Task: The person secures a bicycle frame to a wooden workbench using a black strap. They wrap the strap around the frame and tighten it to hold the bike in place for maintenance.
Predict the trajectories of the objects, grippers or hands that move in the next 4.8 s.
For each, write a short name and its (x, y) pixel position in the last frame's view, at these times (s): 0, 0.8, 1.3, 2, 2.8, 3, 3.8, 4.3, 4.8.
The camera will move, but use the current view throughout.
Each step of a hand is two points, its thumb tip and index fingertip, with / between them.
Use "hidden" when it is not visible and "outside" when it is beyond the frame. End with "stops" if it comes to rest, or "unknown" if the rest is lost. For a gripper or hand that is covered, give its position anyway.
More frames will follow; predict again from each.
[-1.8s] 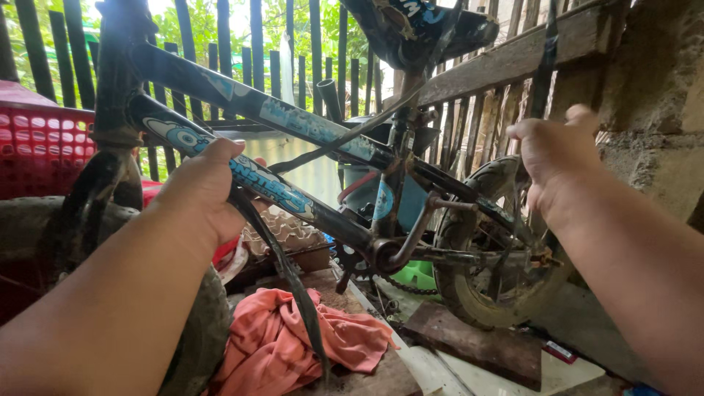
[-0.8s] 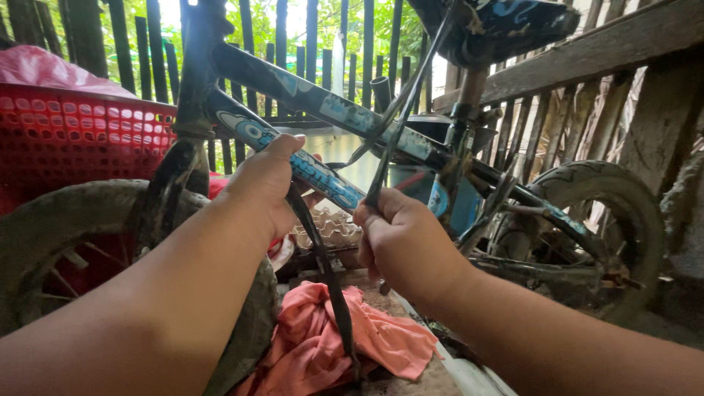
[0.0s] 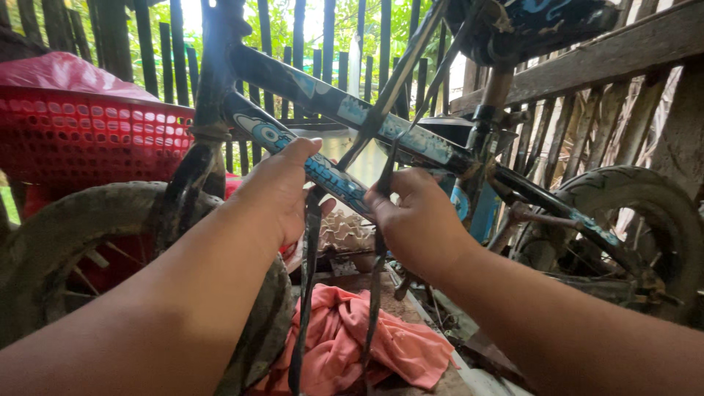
black rubber strap: (374, 121) (373, 128) (365, 125) (352, 120) (357, 118) (355, 115) (334, 104) stops
left hand: (317, 141)/(316, 151) (318, 140)/(318, 155) (324, 172)/(314, 205) (302, 203)/(315, 222) (317, 180)/(307, 185) (320, 165)/(290, 173) (308, 154)/(294, 170) (315, 155)/(300, 172) (322, 157)/(304, 185)
right hand: (369, 192)/(376, 194) (360, 196)/(375, 211) (355, 206)/(371, 203) (353, 210)/(376, 207) (355, 212)/(376, 206) (354, 212)/(374, 205) (353, 210)/(380, 212) (357, 212)/(384, 215) (361, 213)/(391, 216)

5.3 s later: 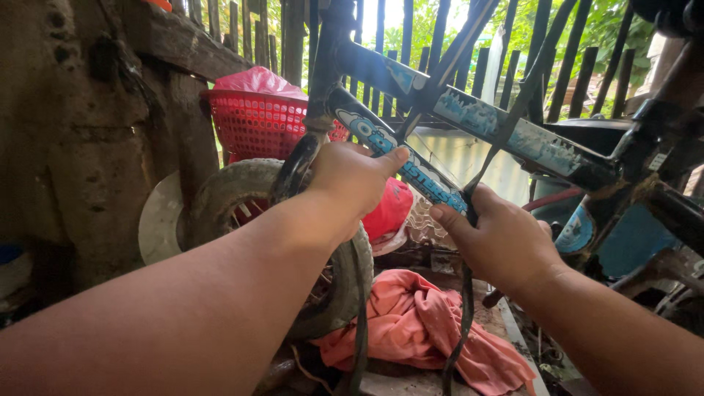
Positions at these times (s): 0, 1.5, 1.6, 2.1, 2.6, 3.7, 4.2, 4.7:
left hand: (404, 152)/(387, 176) (379, 144)/(374, 176) (385, 149)/(373, 179) (397, 168)/(375, 185) (397, 176)/(378, 171) (405, 157)/(402, 168) (408, 162)/(397, 166) (409, 163)/(396, 176)

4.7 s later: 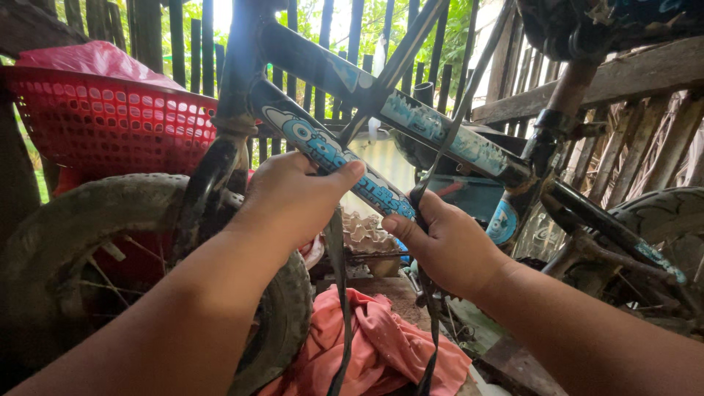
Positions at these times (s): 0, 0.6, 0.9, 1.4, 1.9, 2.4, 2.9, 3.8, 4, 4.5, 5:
small black and blue bicycle: (381, 195) (378, 196) (376, 196) (377, 199) (365, 189) (392, 208) (387, 199) (387, 207) (380, 200) (369, 193) (363, 181)
left hand: (356, 171)/(336, 185) (358, 140)/(348, 174) (357, 148)/(340, 190) (355, 148)/(341, 180) (356, 145)/(341, 181) (357, 144)/(331, 182) (360, 143)/(341, 180) (356, 146)/(338, 189) (354, 145)/(342, 185) (355, 143)/(332, 189) (349, 150)/(349, 190)
right hand: (386, 220)/(407, 219) (386, 221)/(407, 215) (392, 218)/(406, 212) (410, 207)/(406, 194) (363, 216)/(377, 228) (354, 216)/(347, 249) (338, 214)/(325, 230) (402, 153)/(401, 147) (393, 173)/(393, 162) (387, 180)/(379, 178) (388, 203)/(370, 197)

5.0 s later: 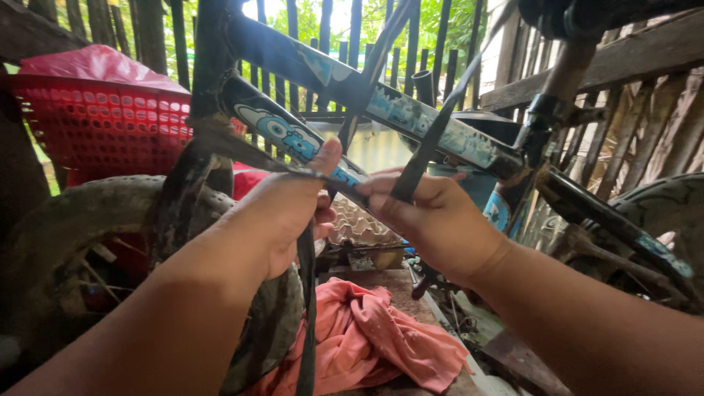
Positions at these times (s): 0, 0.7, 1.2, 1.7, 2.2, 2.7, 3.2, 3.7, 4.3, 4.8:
black rubber strap: (359, 97) (377, 103) (395, 115) (384, 114) (398, 111) (365, 94) (344, 89) (346, 90) (345, 89) (339, 87)
small black and blue bicycle: (350, 179) (347, 179) (367, 194) (367, 188) (363, 185) (358, 181) (357, 181) (352, 181) (362, 192) (382, 206)
left hand: (335, 149)/(338, 188) (347, 219)/(349, 199) (330, 225)/(336, 204) (302, 217)/(306, 208) (330, 175)/(330, 180) (315, 130)/(295, 138) (292, 131)/(289, 158) (306, 117)/(292, 145) stops
right hand: (373, 201)/(357, 195) (374, 234)/(361, 211) (376, 218)/(369, 179) (379, 217)/(370, 177) (370, 212)/(363, 176) (369, 198)/(364, 176) (369, 200)/(368, 177) (366, 202)/(364, 179) (386, 191)/(368, 182) (548, 139)/(458, 160)

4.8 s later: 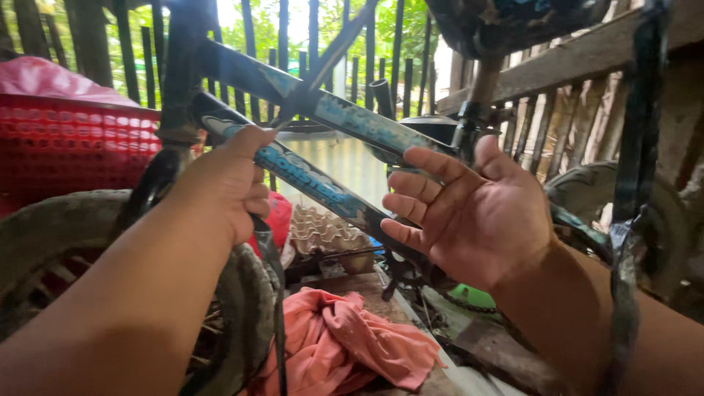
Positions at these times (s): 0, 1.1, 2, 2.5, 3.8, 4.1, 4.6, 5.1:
small black and blue bicycle: (350, 207) (331, 198) (333, 202) (337, 199) (299, 168) stops
left hand: (272, 131)/(259, 150) (268, 133)/(253, 152) (272, 138)/(266, 153) (273, 135)/(273, 155) (272, 133)/(255, 169) (276, 140)/(261, 181) (268, 156)/(269, 181) (282, 162)/(281, 172)
right hand: (487, 138)/(411, 160) (344, 232)/(330, 251) (271, 225)/(265, 246) (257, 220)/(256, 245) (297, 185)/(313, 167) (292, 185)/(309, 164) (294, 188)/(307, 173) (291, 184)/(301, 169)

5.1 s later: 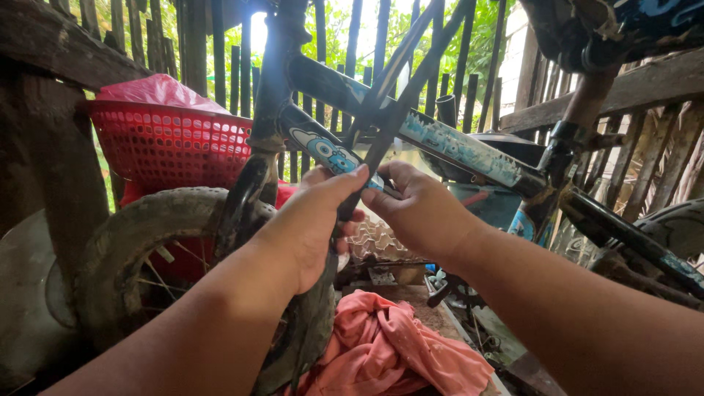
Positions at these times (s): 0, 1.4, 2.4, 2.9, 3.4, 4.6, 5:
black rubber strap: (383, 119) (409, 124) (449, 154) (439, 140) (438, 136) (410, 127) (411, 128)
small black and blue bicycle: (372, 181) (393, 203) (398, 205) (392, 202) (383, 198) (374, 192) (378, 197)
left hand: (362, 171)/(356, 181) (360, 148)/(366, 161) (357, 152)/(358, 159) (362, 149)/(376, 169) (363, 151)/(385, 204) (358, 211)/(359, 206) (384, 165)/(379, 181)
right hand: (365, 193)/(372, 178) (374, 161)/(365, 158) (426, 173)/(415, 186) (397, 177)/(387, 194) (394, 180)/(379, 194) (393, 188)/(392, 202) (393, 192)/(390, 203)

